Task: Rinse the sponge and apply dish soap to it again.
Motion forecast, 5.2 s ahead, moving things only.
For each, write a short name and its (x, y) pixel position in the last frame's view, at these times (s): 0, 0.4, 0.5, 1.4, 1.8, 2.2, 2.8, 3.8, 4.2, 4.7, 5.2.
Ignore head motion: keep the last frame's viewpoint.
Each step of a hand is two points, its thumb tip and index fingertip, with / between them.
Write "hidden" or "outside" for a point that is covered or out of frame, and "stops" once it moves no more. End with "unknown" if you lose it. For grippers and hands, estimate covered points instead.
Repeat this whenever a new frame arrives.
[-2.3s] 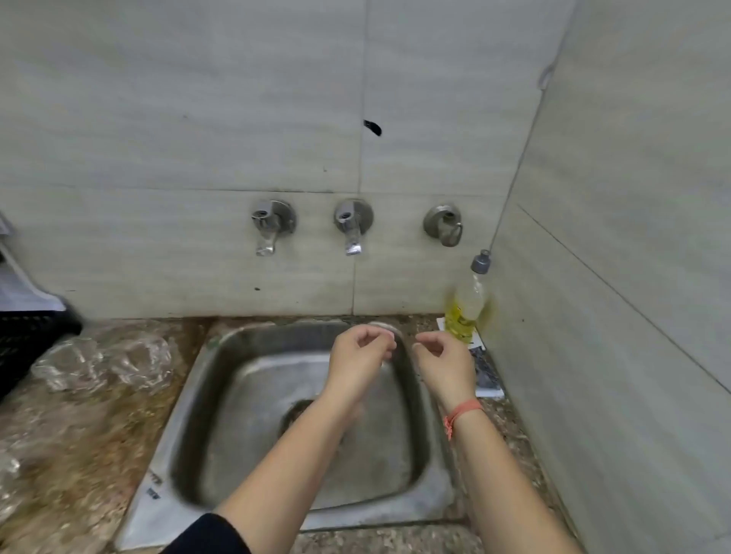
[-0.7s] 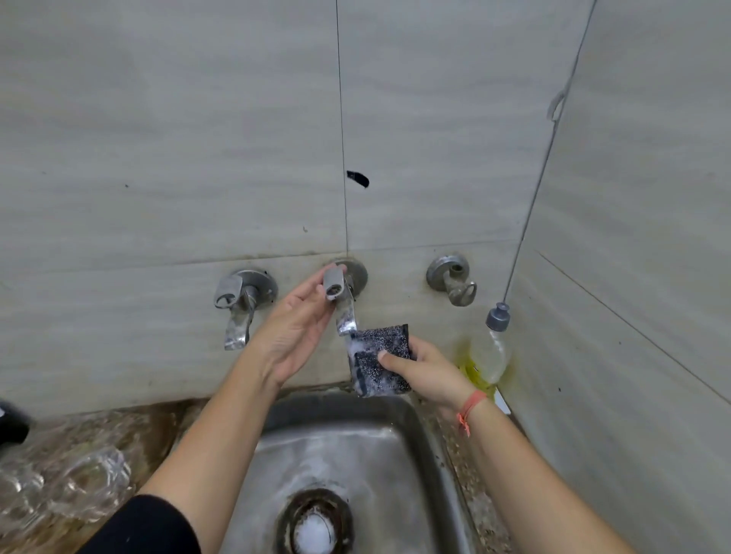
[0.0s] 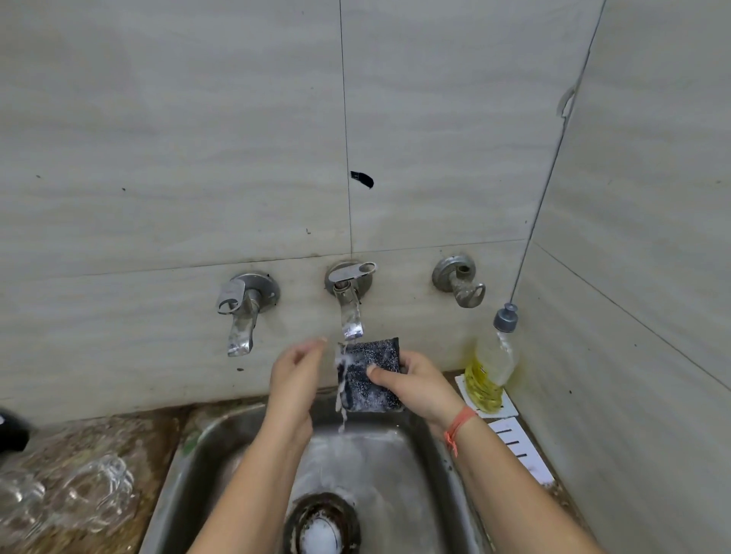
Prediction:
black speckled scrub sponge: (369, 375) (366, 395) (370, 399) (319, 407) (304, 405) (317, 395) (337, 371) (278, 393) (291, 392) (319, 388) (314, 401)
chrome tap handle: (353, 272) (353, 272) (353, 272) (353, 272) (353, 272) (353, 272) (353, 272) (353, 272) (353, 272) (353, 274) (338, 285)
left hand: (331, 344)/(333, 347) (360, 382)/(355, 385) (366, 383)/(357, 387) (311, 396)/(306, 392) (296, 396)/(293, 391) (309, 391)/(306, 387) (324, 383)/(322, 375) (277, 401)/(274, 395) (291, 399)/(288, 392) (311, 388)/(308, 386) (306, 400)/(303, 394)
right hand: (364, 368)/(361, 366) (369, 367)/(373, 381) (388, 354)/(393, 377) (374, 369)/(371, 384) (368, 370)/(364, 384) (375, 369)/(372, 383) (395, 375)/(393, 392) (340, 385)/(332, 381) (346, 370)/(347, 363) (371, 267)/(376, 275) (334, 316)/(346, 333)

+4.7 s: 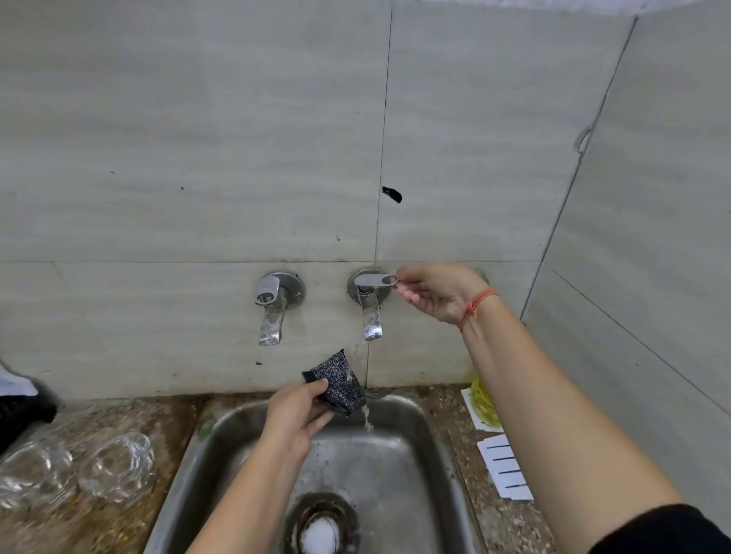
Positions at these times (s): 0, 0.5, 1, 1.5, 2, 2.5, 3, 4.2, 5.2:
black speckled scrub sponge: (337, 383) (331, 393) (368, 406) (382, 409) (357, 432) (326, 452) (332, 458) (389, 409) (331, 496)
yellow dish soap bottle: (484, 402) (484, 402) (484, 402) (531, 354) (487, 414) (428, 438) (418, 410) (504, 367) (496, 375)
chrome tap handle: (376, 280) (363, 289) stops
left hand: (326, 385)/(324, 383) (322, 395)/(319, 389) (358, 408)/(357, 402) (372, 408)/(371, 406) (343, 430)/(344, 435) (308, 451)/(312, 458) (313, 452)/(316, 461) (377, 407)/(380, 409) (310, 479)/(310, 487)
right hand: (393, 275)/(398, 282) (356, 317)/(367, 333) (486, 388)/(487, 386) (477, 369)/(504, 363) (449, 423)/(454, 381) (439, 408)/(414, 372) (430, 369)/(398, 351) (479, 373)/(504, 369) (328, 475)/(324, 475)

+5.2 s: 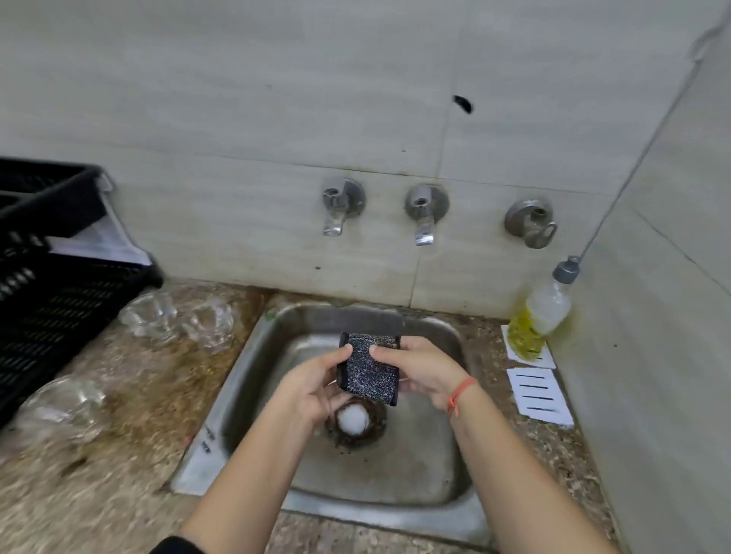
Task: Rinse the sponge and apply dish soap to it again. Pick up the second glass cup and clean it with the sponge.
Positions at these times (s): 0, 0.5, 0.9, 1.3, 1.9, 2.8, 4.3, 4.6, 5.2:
black speckled scrub sponge: (370, 367) (280, 347) (267, 329) (269, 330) (376, 337) (345, 333) (358, 348) (365, 351) (351, 343)
clear glass cup: (209, 323) (209, 323) (212, 322) (218, 321) (292, 324) (328, 368) (354, 347) (357, 349) (346, 350)
left hand: (354, 352)/(353, 357) (211, 360)/(211, 363) (222, 332)/(189, 325) (234, 325)/(198, 312) (302, 346)/(301, 302) (320, 326)/(341, 348) (326, 314)/(338, 318) (323, 313)/(343, 325) (326, 320)/(338, 320)
right hand: (370, 350)/(366, 351) (281, 354)/(280, 341) (265, 339)/(265, 327) (265, 337)/(267, 327) (375, 332)/(377, 329) (333, 335)/(337, 324) (361, 303)/(353, 329) (375, 307)/(349, 333) (355, 309)/(348, 334)

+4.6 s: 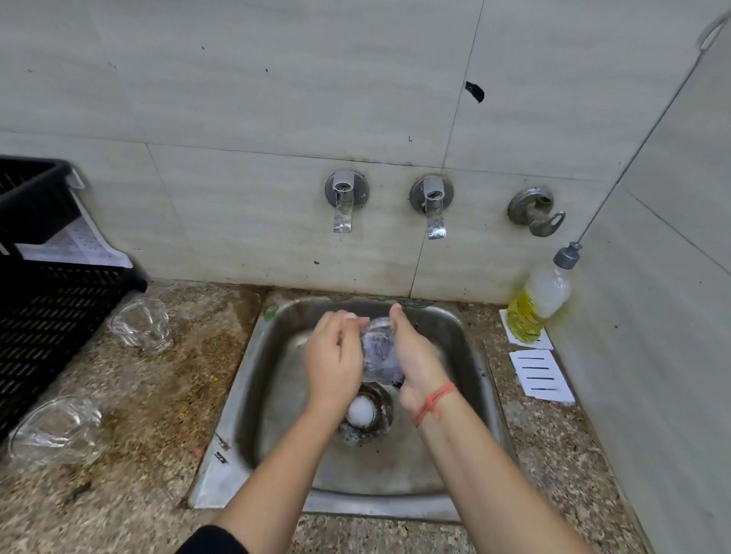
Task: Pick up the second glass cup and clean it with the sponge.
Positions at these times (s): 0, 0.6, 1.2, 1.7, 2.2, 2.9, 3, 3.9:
black speckled scrub sponge: (383, 350) (369, 343) (374, 350) (384, 347) (378, 350) (372, 351) (372, 346) (370, 344)
clear glass cup: (375, 348) (361, 350) (358, 348) (360, 350) (359, 350) (364, 352) (353, 347) (350, 348)
left hand: (340, 315)/(360, 325) (340, 321)/(354, 321) (354, 328)/(361, 321) (358, 328)/(375, 329) (349, 319)/(366, 324) (346, 322)/(354, 321) (340, 328)/(353, 332) (346, 323)/(357, 327)
right hand: (390, 305)/(365, 332) (371, 309)/(364, 334) (354, 336)/(364, 356) (376, 320)/(367, 338) (356, 327)/(363, 347) (378, 315)/(366, 342) (365, 322)/(365, 352) (361, 324)/(357, 346)

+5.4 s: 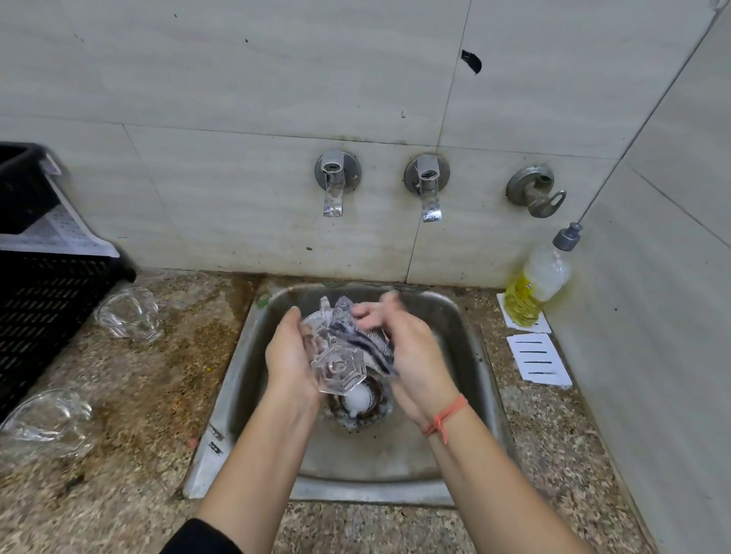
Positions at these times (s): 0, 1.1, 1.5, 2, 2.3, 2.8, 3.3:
black speckled scrub sponge: (365, 337) (364, 339) (368, 334) (364, 338) (368, 319) (370, 335) (373, 333)
left hand: (306, 307)/(329, 313) (310, 314)/(338, 326) (311, 321)/(343, 329) (325, 340)/(337, 331) (308, 307)/(346, 318) (317, 328)/(334, 325) (327, 335)/(347, 318)
right hand: (371, 293)/(351, 327) (345, 319)/(343, 296) (354, 315)/(351, 297) (338, 325)/(341, 292) (346, 307)/(349, 281) (348, 317)/(345, 290) (354, 313)/(355, 289)

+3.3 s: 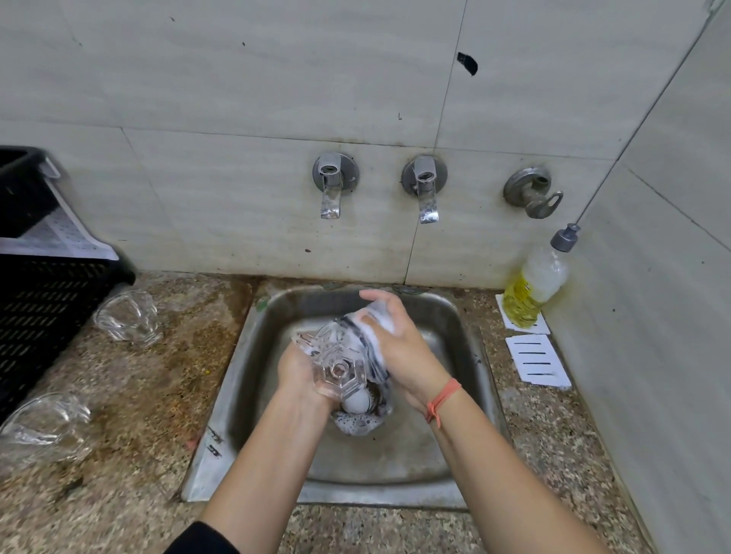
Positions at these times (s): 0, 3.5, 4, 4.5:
right hand: (352, 315)/(353, 291) (335, 338)/(339, 303) (349, 314)/(362, 288) (345, 334)/(344, 300)

